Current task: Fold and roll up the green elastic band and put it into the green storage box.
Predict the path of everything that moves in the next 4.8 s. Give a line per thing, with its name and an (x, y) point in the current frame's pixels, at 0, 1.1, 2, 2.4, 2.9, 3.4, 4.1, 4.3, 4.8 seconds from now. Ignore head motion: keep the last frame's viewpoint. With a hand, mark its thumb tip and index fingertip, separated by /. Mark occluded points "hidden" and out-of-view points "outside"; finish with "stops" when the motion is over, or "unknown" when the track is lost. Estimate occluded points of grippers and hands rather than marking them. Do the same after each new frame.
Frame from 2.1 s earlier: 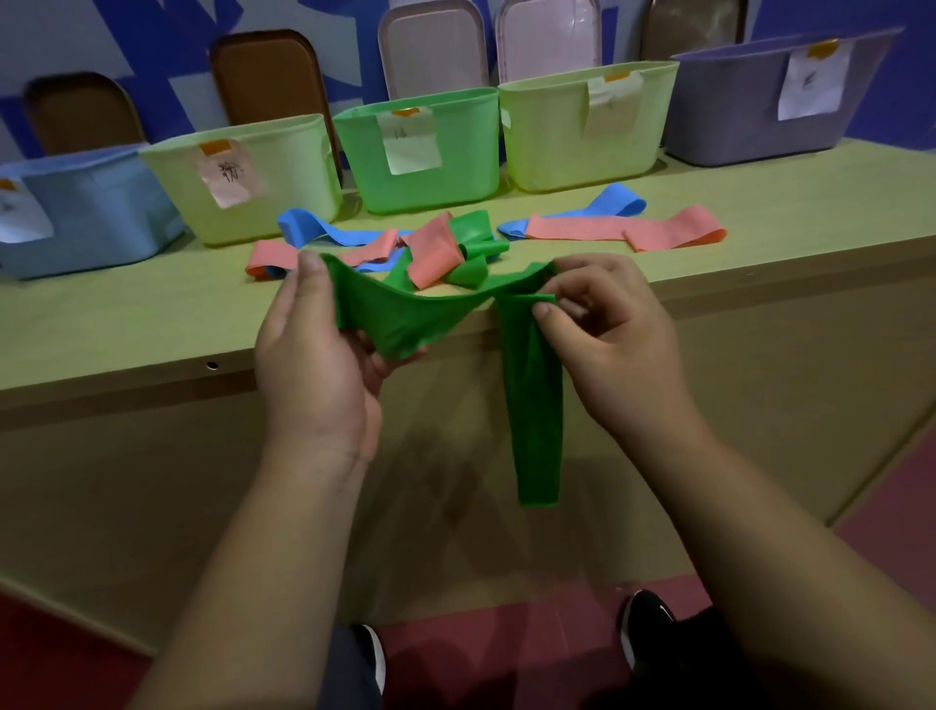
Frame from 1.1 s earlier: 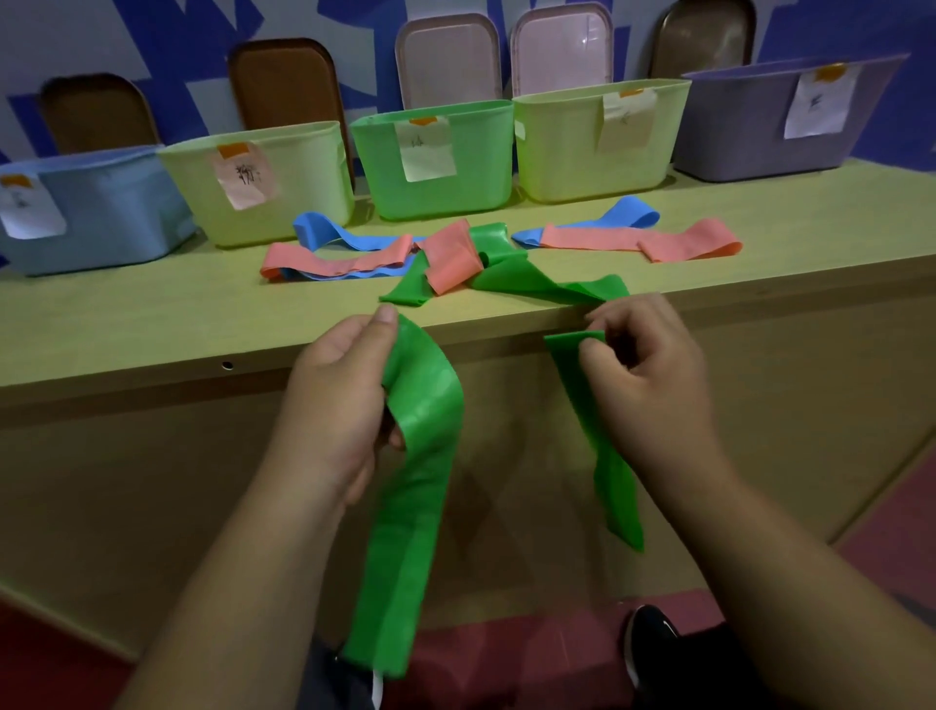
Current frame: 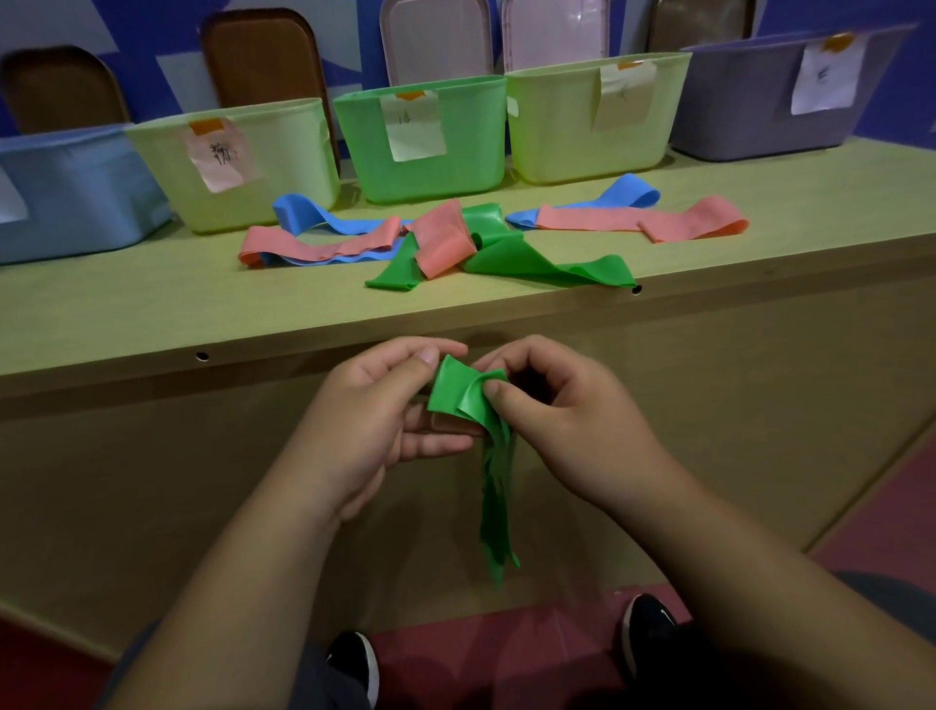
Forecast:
green elastic band: (497, 461) (503, 460) (501, 468) (504, 487) (504, 488) (514, 488) (534, 498) (532, 507) (543, 534)
green elastic band: (465, 398) (469, 406) (485, 443) (478, 519) (467, 506) (479, 486) (465, 466) (458, 488) (452, 535)
left hand: (433, 357)/(465, 356) (451, 359)/(461, 360) (458, 365)/(460, 379) (465, 396)/(466, 406) (464, 387)/(475, 396) (466, 376)/(470, 384) (452, 361)/(462, 373) (462, 382)/(465, 398) (479, 420)/(451, 472)
right hand: (496, 387)/(486, 381) (490, 391)/(484, 388) (493, 395)/(492, 396) (492, 417)/(499, 418) (502, 424)/(509, 423) (505, 421)/(513, 422) (509, 427)/(504, 426) (507, 443)/(497, 442) (510, 480)/(501, 480)

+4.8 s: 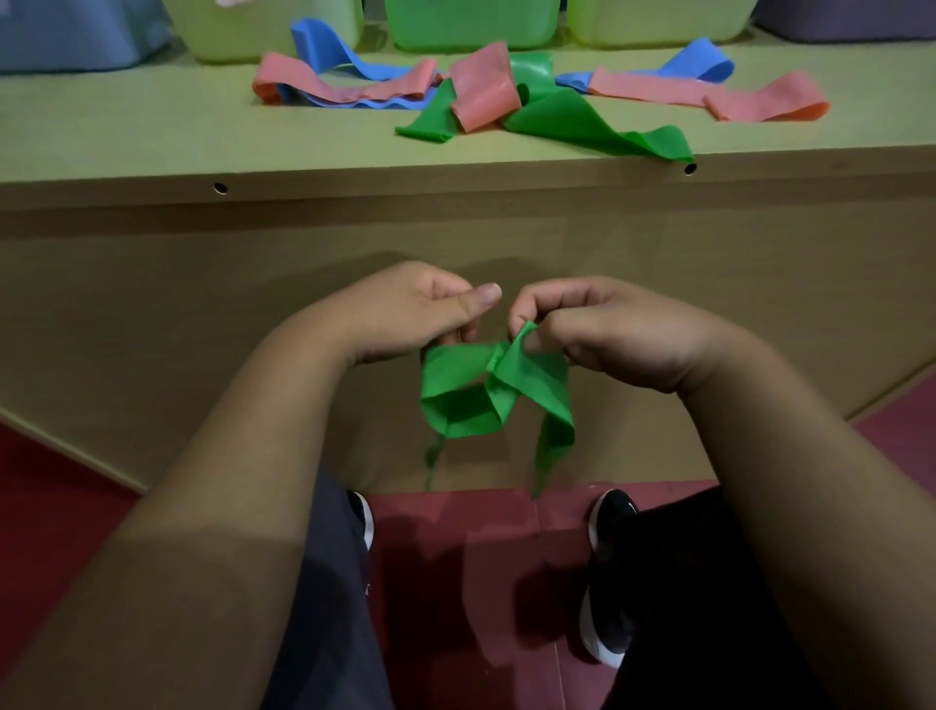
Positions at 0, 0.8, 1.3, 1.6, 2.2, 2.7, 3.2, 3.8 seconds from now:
green elastic band: (553, 398) (560, 366) (588, 423) (565, 398) (538, 385) (512, 374) (492, 362) (503, 375)
green elastic band: (465, 392) (477, 327) (449, 396) (440, 407) (496, 394) (477, 371) (461, 363) (465, 372)
left hand: (504, 286)/(468, 339) (495, 256)/(480, 296) (459, 333)/(394, 351) (445, 293)/(410, 375) (478, 274)/(478, 313) (474, 299)/(472, 299) (471, 294)/(464, 284) (468, 289)/(470, 295)
right hand: (527, 348)/(520, 346) (548, 278)/(547, 277) (518, 364)/(534, 377) (520, 347)/(513, 362) (523, 310)/(514, 316) (511, 306)/(512, 303) (504, 308)/(500, 307) (501, 315)/(502, 313)

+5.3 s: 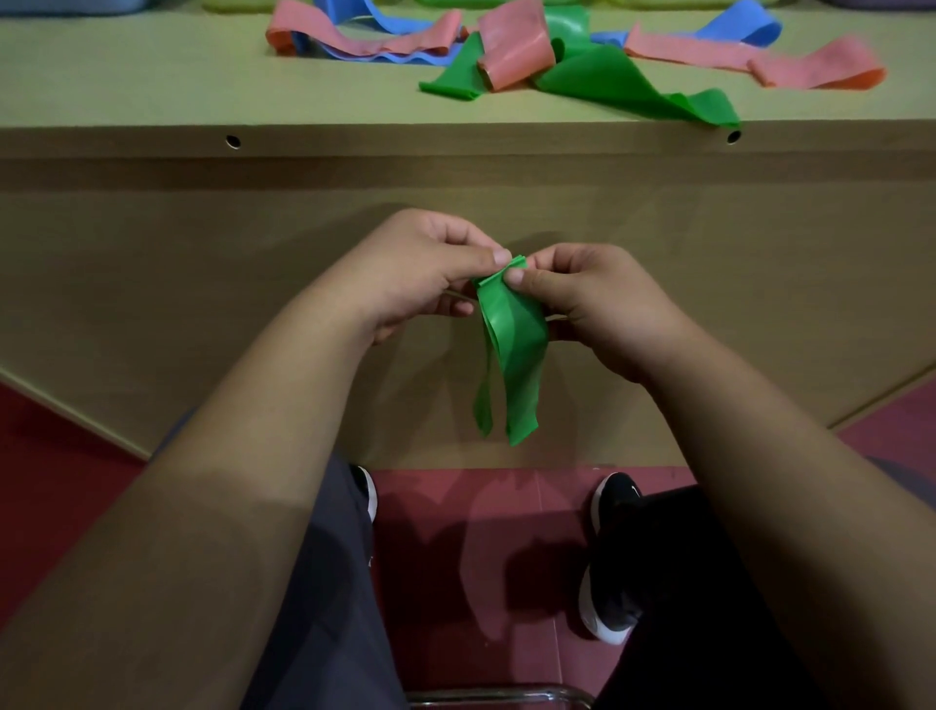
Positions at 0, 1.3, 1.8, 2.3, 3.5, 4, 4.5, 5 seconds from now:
green elastic band: (521, 348) (499, 332) (493, 306) (505, 317) (504, 323) (504, 319) (553, 301) (657, 264)
left hand: (504, 263)/(504, 266) (497, 242)/(507, 229) (490, 230)/(497, 220) (489, 228)/(495, 218) (499, 236)/(507, 222) (511, 230)/(520, 218) (550, 178)/(559, 165) (603, 111)/(638, 39)
right hand: (511, 277)/(511, 287) (495, 296)/(498, 283) (517, 269)/(526, 267) (525, 261)/(532, 268) (518, 278)/(520, 281) (526, 264)/(522, 261) (567, 223)/(562, 226) (681, 186)/(670, 189)

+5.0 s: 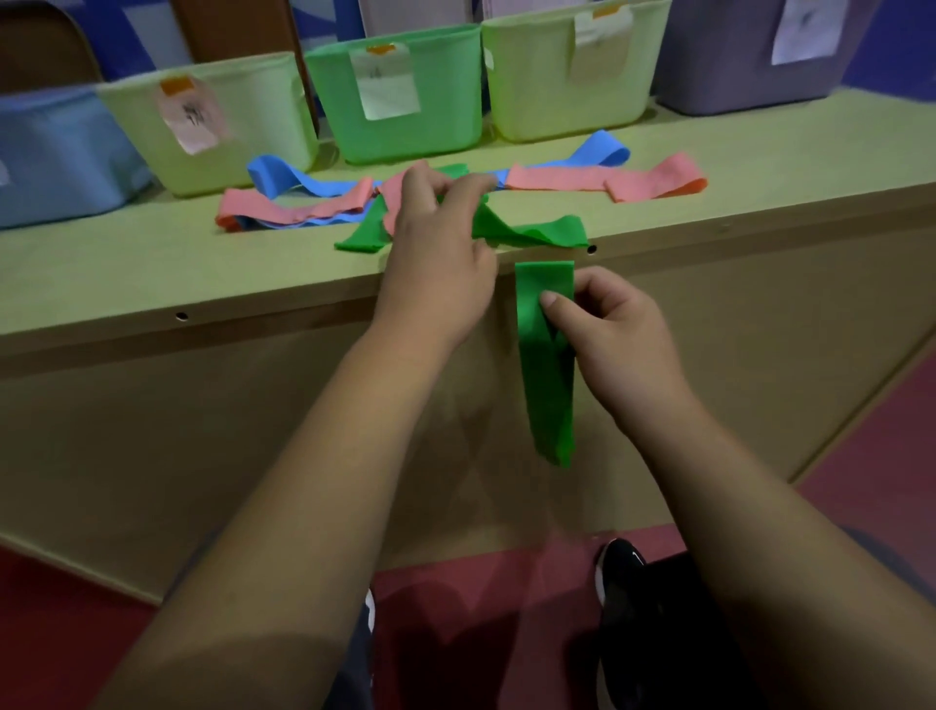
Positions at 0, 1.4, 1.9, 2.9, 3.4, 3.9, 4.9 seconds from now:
green elastic band: (547, 362) (503, 355) (514, 328) (501, 407) (483, 416) (474, 417) (493, 429)
green elastic band: (519, 230) (479, 282) (471, 244) (478, 367) (437, 375) (426, 373) (438, 412)
pink elastic band: (393, 198) (408, 211) (383, 165) (336, 213) stops
left hand: (477, 249)/(492, 194) (448, 272)/(466, 264) (442, 165)/(469, 191) (434, 344)/(438, 331) (416, 380)/(425, 354) (407, 364)/(420, 350) (427, 410)/(430, 380)
right hand: (551, 298)/(543, 300) (512, 293)/(500, 277) (528, 262)/(519, 247) (501, 330)/(486, 328) (480, 357)/(463, 359) (468, 359)/(449, 354) (473, 358)/(465, 364)

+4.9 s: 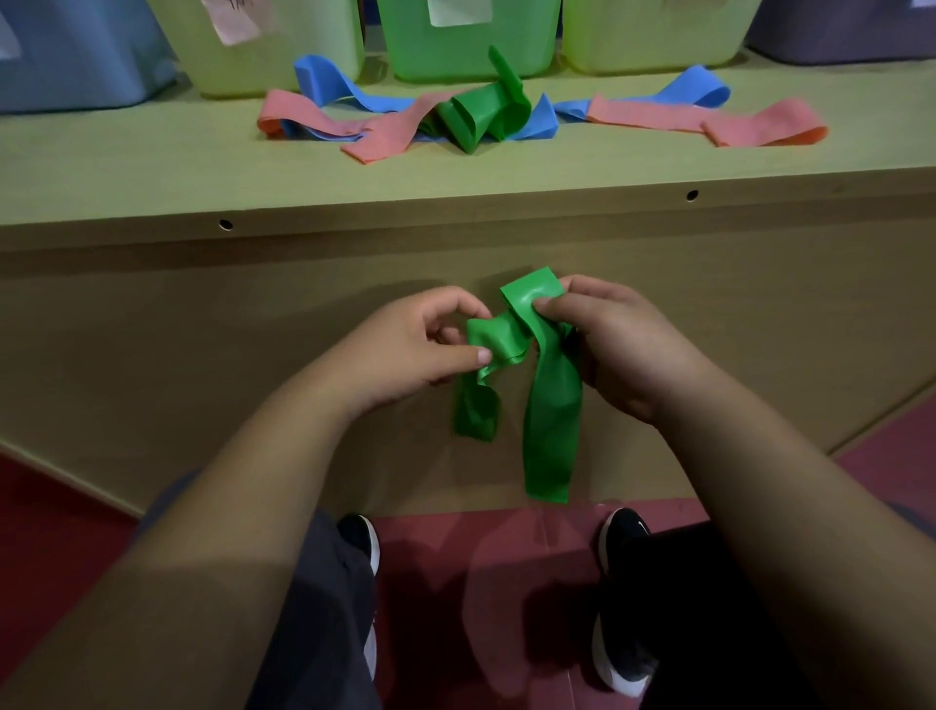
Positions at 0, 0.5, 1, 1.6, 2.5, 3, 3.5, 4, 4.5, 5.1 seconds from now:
green elastic band: (553, 385) (549, 380) (548, 379) (549, 388) (554, 385) (575, 357) (575, 366) (573, 384) (554, 396) (532, 397)
green elastic band: (487, 363) (502, 387) (478, 391) (471, 389) (479, 339) (487, 334) (478, 380) (475, 411) (523, 407) (487, 435)
left hand: (485, 357)/(490, 325) (493, 348)/(504, 330) (498, 340)/(503, 318) (504, 327)/(514, 326) (475, 290)/(483, 282) (456, 300)/(469, 287) (472, 356)/(459, 369) (472, 365)/(442, 377) (491, 364)/(496, 364) (475, 380)/(479, 373)
right hand: (541, 306)/(527, 313) (537, 310)/(526, 314) (540, 312)/(527, 313) (545, 319)/(535, 324) (539, 317)/(522, 313) (573, 285)/(567, 284) (557, 310)/(560, 311) (526, 350)/(526, 356) (516, 340)/(509, 343) (516, 366)/(504, 368)

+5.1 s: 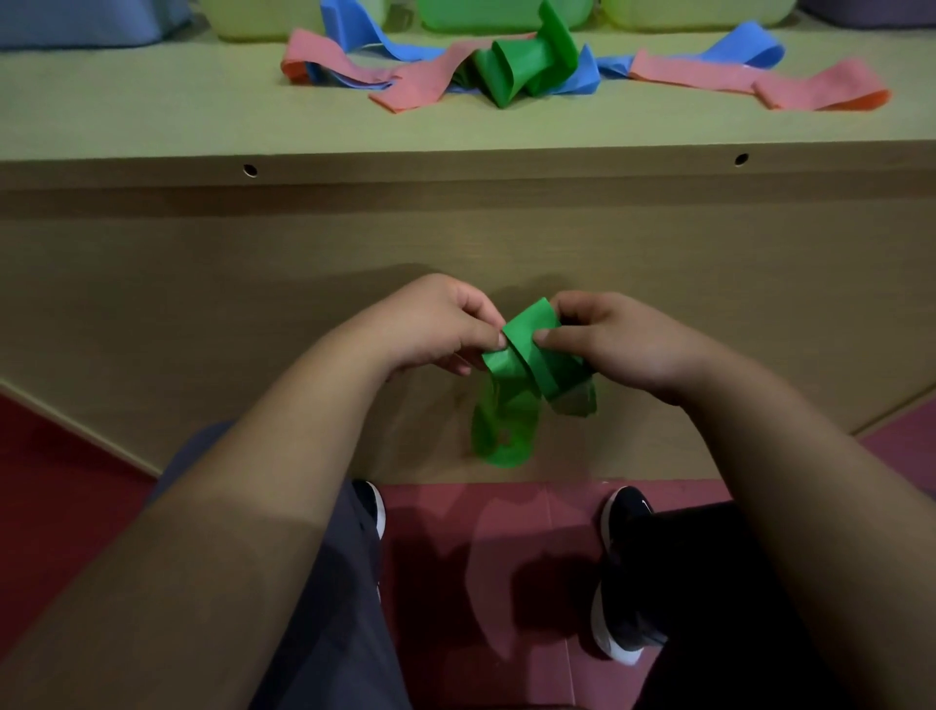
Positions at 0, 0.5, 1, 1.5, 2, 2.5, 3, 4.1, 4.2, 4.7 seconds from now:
green elastic band: (556, 366) (549, 395) (526, 357) (546, 348) (563, 317) (573, 317) (589, 322) (604, 344) (608, 346) (587, 356)
green elastic band: (507, 403) (495, 413) (499, 394) (506, 370) (526, 329) (515, 346) (509, 343) (509, 360) (510, 359) (553, 376)
left hand: (497, 347)/(501, 340) (500, 326)/(504, 327) (500, 302)/(507, 304) (471, 415)/(464, 418) (506, 397)/(506, 403) (490, 378)/(505, 377) (449, 365)/(472, 396) (450, 375)/(474, 394) (451, 378)/(464, 402) (502, 417)/(496, 411)
right hand: (541, 334)/(528, 336) (531, 352)/(519, 351) (528, 327)/(521, 327) (553, 280)/(538, 279) (589, 245)/(570, 236) (594, 249)/(584, 245) (601, 251)/(600, 258) (594, 281)/(599, 294) (598, 280)/(604, 294) (576, 288)/(582, 293)

